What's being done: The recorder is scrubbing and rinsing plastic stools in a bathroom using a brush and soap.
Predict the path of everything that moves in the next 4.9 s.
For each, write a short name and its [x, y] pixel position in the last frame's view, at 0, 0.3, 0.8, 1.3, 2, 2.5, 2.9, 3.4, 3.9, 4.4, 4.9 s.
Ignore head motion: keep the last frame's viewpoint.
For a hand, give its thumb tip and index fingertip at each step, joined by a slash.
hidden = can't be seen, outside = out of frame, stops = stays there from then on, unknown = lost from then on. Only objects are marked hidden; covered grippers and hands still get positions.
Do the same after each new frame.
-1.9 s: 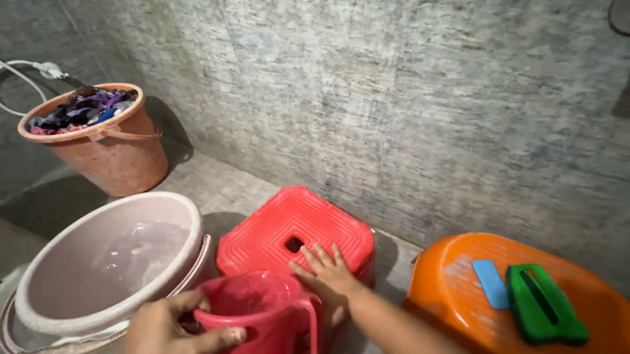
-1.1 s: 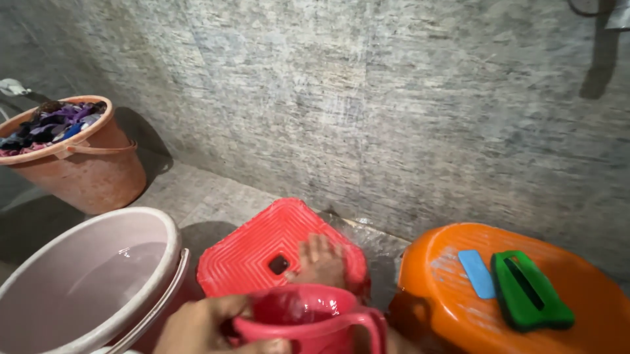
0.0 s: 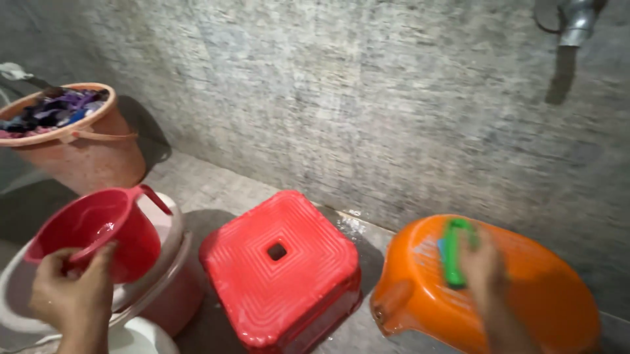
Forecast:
red plastic mug: [100, 238] [105, 261] [133, 254] stops
green scrub brush: [457, 253] [296, 295] [305, 295] [296, 298] [306, 208] [350, 288] [360, 268] [362, 264] [356, 294] [335, 316] [360, 301]
red square plastic stool: [280, 264] [280, 264] [280, 264] [280, 264] [280, 264] [282, 257] [286, 247] [289, 243] [290, 240] [289, 241] [278, 253]
left hand: [110, 249]/[82, 262] [117, 273]/[94, 280] [277, 273]/[256, 253] [268, 266]/[264, 253] [254, 267]/[218, 259] [326, 289]/[284, 246] [334, 258]/[288, 235] [333, 258]/[287, 234] [336, 259]/[291, 230] [330, 293]/[290, 232] [265, 318]/[277, 244]
right hand: [461, 233]/[474, 224] [273, 290]/[274, 277] [293, 270]/[297, 261] [295, 277]/[298, 263] [309, 188]/[316, 185] [362, 284]/[373, 275] [382, 260]/[373, 260] [381, 253]/[375, 260] [363, 303]/[355, 306] [360, 305]/[348, 311] [380, 293]/[375, 288]

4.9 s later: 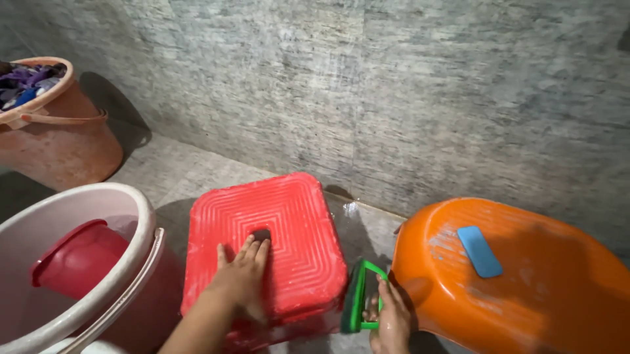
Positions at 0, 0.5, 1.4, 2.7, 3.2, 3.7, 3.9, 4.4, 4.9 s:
green scrub brush: [363, 296] [354, 317] [347, 229] [345, 246] [341, 277] [337, 309] [339, 303] [342, 292] [334, 270]
red square plastic stool: [264, 250] [260, 253] [254, 257] [255, 261] [252, 258] [274, 229] [264, 234] [229, 247] [256, 234]
left hand: [253, 325]/[265, 237] [328, 276]/[257, 233] [319, 303]/[256, 239] [322, 305]/[258, 240] [337, 284]/[262, 235] [311, 276]/[280, 201] [276, 291]/[273, 206] [256, 286]/[238, 226] [297, 275]/[255, 216]
right hand: [384, 284]/[378, 279] [376, 302]/[369, 297] [359, 212]/[358, 214] [362, 233]/[359, 234] unknown

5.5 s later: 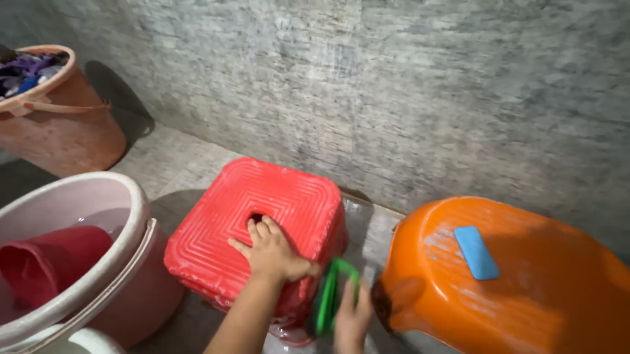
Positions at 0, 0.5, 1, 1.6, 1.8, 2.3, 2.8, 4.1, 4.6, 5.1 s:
green scrub brush: [335, 296] [334, 301] [318, 272] [325, 241] [293, 284] [327, 163] [350, 168] [321, 282] [360, 248] [354, 270]
red square plastic stool: [258, 234] [264, 223] [297, 235] [299, 233] [286, 220] [296, 234] [291, 236] [295, 224] [268, 218] [262, 244]
left hand: [317, 274]/[260, 217] [305, 274]/[267, 199] [259, 221]/[257, 180] [265, 200]/[257, 173] [256, 196]/[257, 174] [270, 209]/[257, 170] [266, 211]/[254, 172] [280, 201]/[253, 178] [287, 260]/[265, 184] [256, 327]/[277, 234]
right hand: [352, 280]/[354, 273] [348, 290]/[354, 280] [326, 260]/[334, 238] [337, 222]/[347, 203] [308, 261]/[315, 235] [347, 139]/[355, 134] [362, 147]/[371, 140] [333, 254]/[340, 232] [380, 233]/[379, 225] [362, 242]/[364, 231]

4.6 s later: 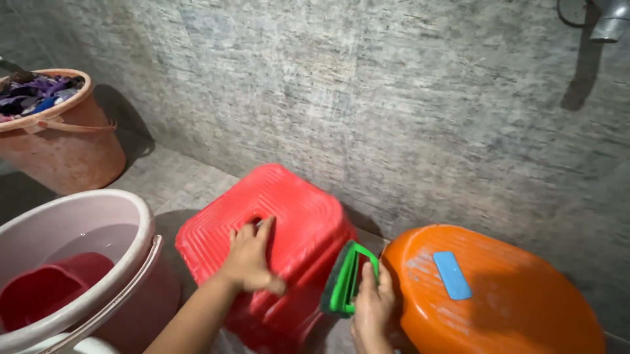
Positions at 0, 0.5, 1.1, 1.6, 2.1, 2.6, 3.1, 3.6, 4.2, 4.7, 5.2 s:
red plastic mug: [55, 287] [55, 287] [55, 287] [55, 287] [55, 287] [41, 291] [94, 274] [72, 287] [49, 232] [191, 353] [183, 291]
green scrub brush: [349, 278] [344, 299] [276, 245] [281, 313] [297, 221] [302, 316] [293, 321] [293, 306] [290, 305] [293, 302] [308, 228]
red square plastic stool: [266, 246] [258, 271] [273, 284] [278, 276] [271, 281] [276, 269] stops
left hand: [282, 287]/[266, 214] [249, 352]/[274, 262] outside/[242, 277] outside/[190, 298] outside/[196, 306] [114, 256]/[94, 269] [99, 250]/[101, 248] [98, 259]/[97, 258] [60, 230]/[41, 228] [226, 298]/[203, 283] [214, 266]/[191, 255]
right hand: [368, 265]/[367, 257] [352, 273]/[354, 262] [267, 229]/[275, 228] [270, 292]/[273, 277] [290, 203]/[297, 199] [287, 292]/[297, 276] [284, 303]/[290, 283] [280, 282]/[288, 264] [278, 294]/[283, 267] [273, 282]/[277, 256] [311, 221]/[325, 217]

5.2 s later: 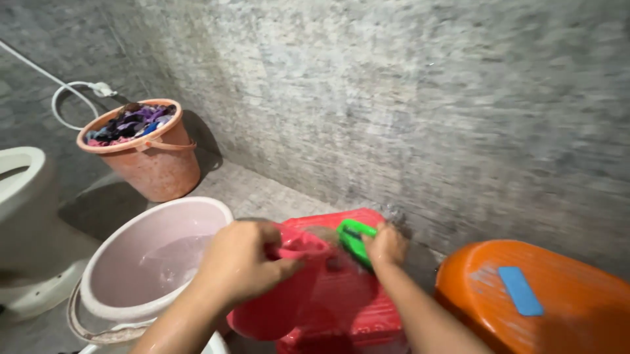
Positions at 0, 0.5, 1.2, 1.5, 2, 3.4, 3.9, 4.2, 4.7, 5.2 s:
red plastic mug: [278, 285] [257, 334] [339, 308] [330, 280] [226, 238] [196, 268] [215, 230] [289, 326] [276, 321] [377, 338]
green scrub brush: [358, 242] [289, 285] [354, 301] [382, 308] [532, 272] [554, 299] stops
left hand: [296, 268]/[276, 258] [273, 298]/[249, 297] [309, 249]/[319, 252] [277, 258]/[299, 257] [186, 247]/[205, 235] [196, 260]/[191, 258] [209, 237]/[206, 231] [296, 297]/[301, 287] [272, 337]/[266, 323] [308, 271]/[311, 261]
right hand: [361, 235]/[374, 232] [283, 280]/[294, 272] [354, 295]/[362, 292] [374, 293]/[381, 293] [541, 262]/[536, 275] [293, 295]/[300, 265] [300, 277]/[321, 250] [312, 283]/[311, 248] [320, 313]/[313, 266] [370, 317]/[372, 297]

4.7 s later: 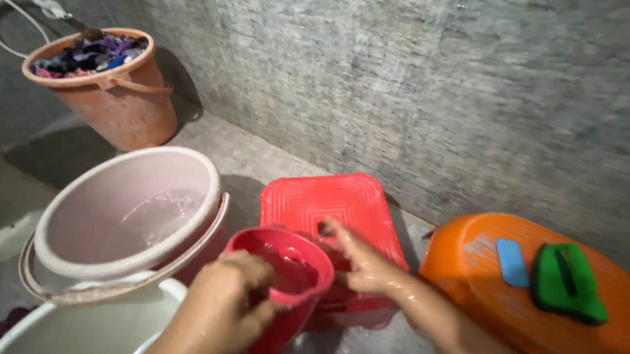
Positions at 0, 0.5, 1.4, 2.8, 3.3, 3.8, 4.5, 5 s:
red plastic mug: [281, 285] [416, 310] [422, 299] [394, 275] [151, 132] [135, 236] [175, 147] [295, 210]
red square plastic stool: [329, 238] [329, 238] [327, 237] [315, 196] [303, 200] [337, 208] [341, 207] [348, 206]
left hand: [276, 304]/[269, 288] [311, 231]/[312, 221] [384, 276]/[368, 226] [341, 209]/[329, 196] [164, 163]/[144, 168] [176, 229]/[173, 221] [196, 186]/[169, 175] [295, 219]/[284, 200]
right hand: [323, 277]/[317, 226] [404, 288]/[406, 265] [393, 258]/[410, 244] [392, 248]/[410, 240] [267, 229]/[288, 192] [341, 270]/[344, 222] [328, 273]/[335, 218] [333, 211]/[339, 185]

